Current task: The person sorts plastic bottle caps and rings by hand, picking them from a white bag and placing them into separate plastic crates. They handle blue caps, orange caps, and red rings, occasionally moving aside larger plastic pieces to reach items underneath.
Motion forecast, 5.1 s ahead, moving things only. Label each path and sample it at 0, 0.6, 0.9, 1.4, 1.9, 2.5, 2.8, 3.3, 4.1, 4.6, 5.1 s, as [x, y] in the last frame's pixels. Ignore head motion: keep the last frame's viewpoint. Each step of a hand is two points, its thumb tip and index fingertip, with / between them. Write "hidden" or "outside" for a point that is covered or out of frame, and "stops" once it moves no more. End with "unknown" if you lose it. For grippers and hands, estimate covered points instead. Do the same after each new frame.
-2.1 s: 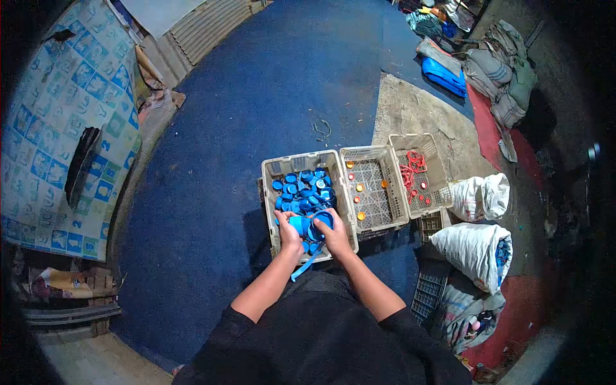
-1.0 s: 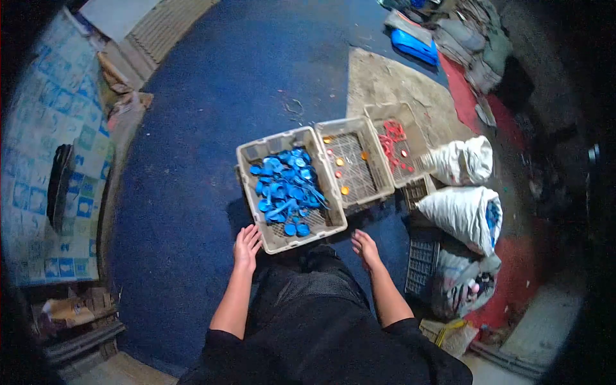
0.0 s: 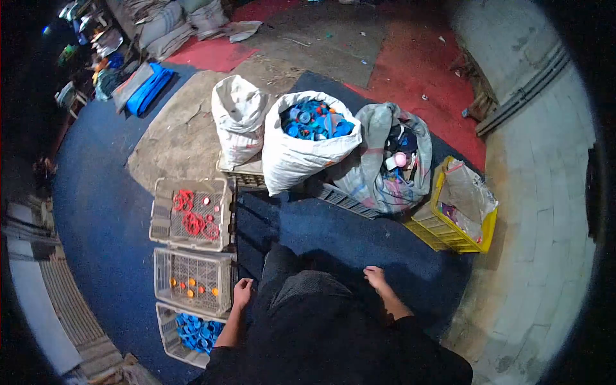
translucent round plastic lid: hidden [323, 105] [323, 105] [323, 105] [323, 105] [323, 105] [323, 105] [333, 90] [335, 81] stops
handful of blue bottle caps: hidden hidden hidden hidden hidden [327, 96] [301, 107] [280, 123] [278, 122] [289, 113] [287, 114]
left hand: [252, 280]/[253, 282] [274, 149]/[273, 147] [291, 133]/[280, 136] [288, 148]/[280, 146] [276, 143]/[275, 144] [291, 100]/[296, 106] [293, 96]/[307, 105] [281, 113]/[287, 120] [280, 112]/[286, 118] [291, 104]/[298, 110] [288, 105]/[296, 111]
right hand: [363, 270]/[365, 268] [346, 134]/[356, 127] [307, 133]/[318, 124] [343, 126]/[346, 120] [335, 125]/[340, 128] [322, 100]/[323, 93] [305, 111]/[305, 98] [321, 113]/[325, 114] [323, 109]/[323, 112] [324, 108]/[325, 108] [325, 98]/[326, 97]

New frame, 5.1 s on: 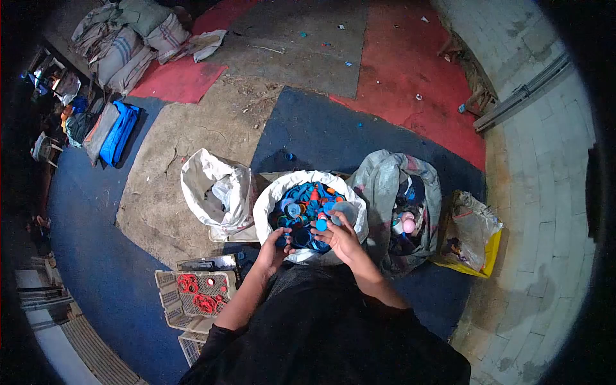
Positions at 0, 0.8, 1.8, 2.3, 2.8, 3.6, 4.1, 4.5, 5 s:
handful of blue bottle caps: [281, 242] [278, 247] [273, 255] [273, 253] [279, 244] [290, 239] [270, 253] [264, 255] [263, 257]
left hand: [280, 228]/[290, 231] [268, 231]/[283, 233] [265, 239]/[275, 235] [268, 237]/[278, 233] [273, 227]/[286, 227] [284, 222]/[298, 231] [265, 234]/[272, 244] [259, 237]/[267, 246] [255, 239]/[265, 247]
right hand: [328, 224]/[327, 214] [304, 236]/[305, 228] [305, 230]/[306, 226] [305, 237]/[306, 228] [325, 224]/[313, 215] [296, 248]/[298, 243] [296, 226]/[299, 208] [295, 206]/[297, 201] [304, 226]/[305, 215]

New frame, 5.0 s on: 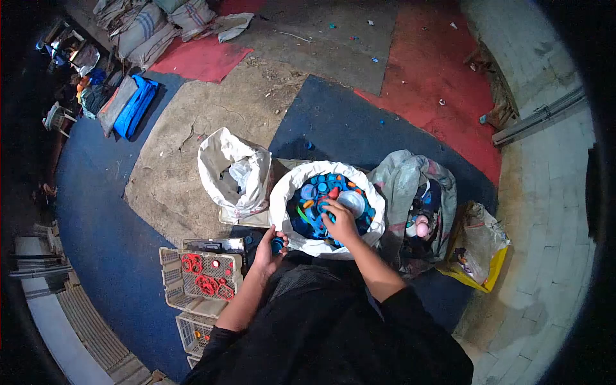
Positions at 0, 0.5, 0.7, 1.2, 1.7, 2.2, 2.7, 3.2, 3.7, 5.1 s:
translucent round plastic lid: [350, 203] [350, 203] [350, 203] [350, 203] [348, 202] [318, 199] [318, 199] [318, 199] [318, 199] [374, 203]
handful of blue bottle caps: [277, 244] [299, 235] [305, 234] [320, 232] [292, 235] [289, 237] [291, 241] [290, 246] [302, 245] [290, 232]
left hand: [272, 226]/[281, 235] [294, 214]/[305, 224] [301, 211]/[312, 224] [315, 210]/[331, 219] [287, 217]/[296, 227] [284, 219]/[292, 229] [288, 224]/[293, 235] [285, 229]/[291, 239] [299, 225]/[309, 236] [286, 216]/[291, 228]
right hand: [323, 217]/[325, 206] [347, 230]/[343, 215] [355, 220]/[349, 211] [317, 239]/[322, 221] [344, 212]/[356, 200] [351, 217]/[353, 208] [361, 216]/[364, 212] [363, 223]/[362, 220] [356, 226]/[348, 224] [379, 208]/[384, 197]

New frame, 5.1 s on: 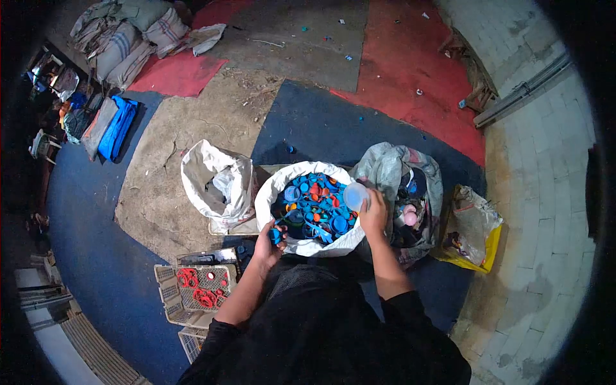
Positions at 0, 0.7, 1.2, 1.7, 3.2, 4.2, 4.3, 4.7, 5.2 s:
translucent round plastic lid: [356, 196] [355, 199] [355, 199] [355, 199] [355, 199] [355, 199] [355, 199] [316, 212] [335, 209]
handful of blue bottle caps: [276, 235] [273, 235] [289, 231] [292, 231] [283, 243] [296, 237] [291, 238] [276, 240] [265, 242]
left hand: [271, 220]/[277, 230] [268, 221]/[275, 230] [284, 215]/[294, 221] [290, 215]/[305, 220] [281, 229]/[285, 235] [293, 222]/[303, 225] [287, 224]/[295, 229] [271, 226]/[279, 231] [259, 229]/[268, 234]
right hand: [363, 201]/[366, 190] [331, 228]/[333, 223] [340, 212]/[336, 209] [298, 241]/[294, 234] [327, 212]/[327, 205] [306, 243]/[306, 236] [322, 215]/[325, 206] [302, 231]/[308, 225] [303, 198]/[303, 182]

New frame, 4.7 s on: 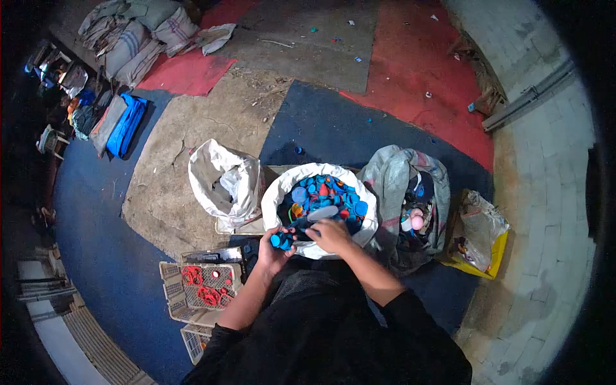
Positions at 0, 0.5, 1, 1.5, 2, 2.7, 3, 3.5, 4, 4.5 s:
translucent round plastic lid: [322, 214] [342, 211] [358, 209] [412, 220] stops
handful of blue bottle caps: [281, 241] [270, 243] [280, 235] [280, 234] [279, 236] [292, 232] [299, 231] [306, 228] [285, 235] [285, 228]
left hand: [276, 227]/[284, 232] [265, 230]/[273, 234] [275, 220]/[282, 226] [276, 221]/[283, 226] [273, 224]/[281, 229] [288, 218]/[295, 224] [295, 214]/[305, 219] [303, 214]/[311, 216] [280, 223]/[288, 222] [272, 216]/[286, 211]
right hand: [308, 233]/[314, 227] [310, 199]/[310, 183] [359, 210]/[356, 197] [317, 198]/[316, 187] [315, 200]/[314, 191] [334, 212]/[336, 210] [348, 208]/[342, 206] [312, 233]/[314, 219] [333, 210]/[341, 199] [347, 196]/[350, 190]

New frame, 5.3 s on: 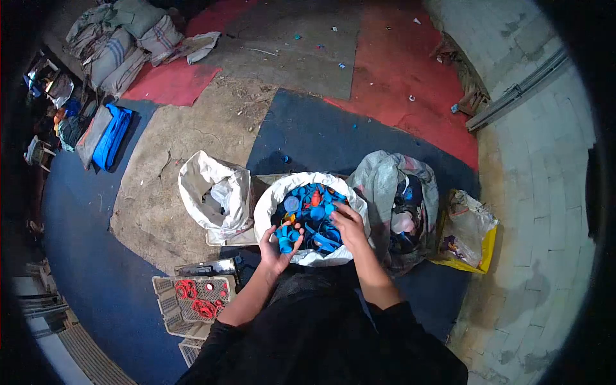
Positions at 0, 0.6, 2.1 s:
handful of blue bottle caps: [287, 238] [305, 236] outside
left hand: [275, 225]/[290, 221] [294, 221]/[310, 220] outside
right hand: [332, 215]/[332, 206] [309, 235]/[315, 225] outside

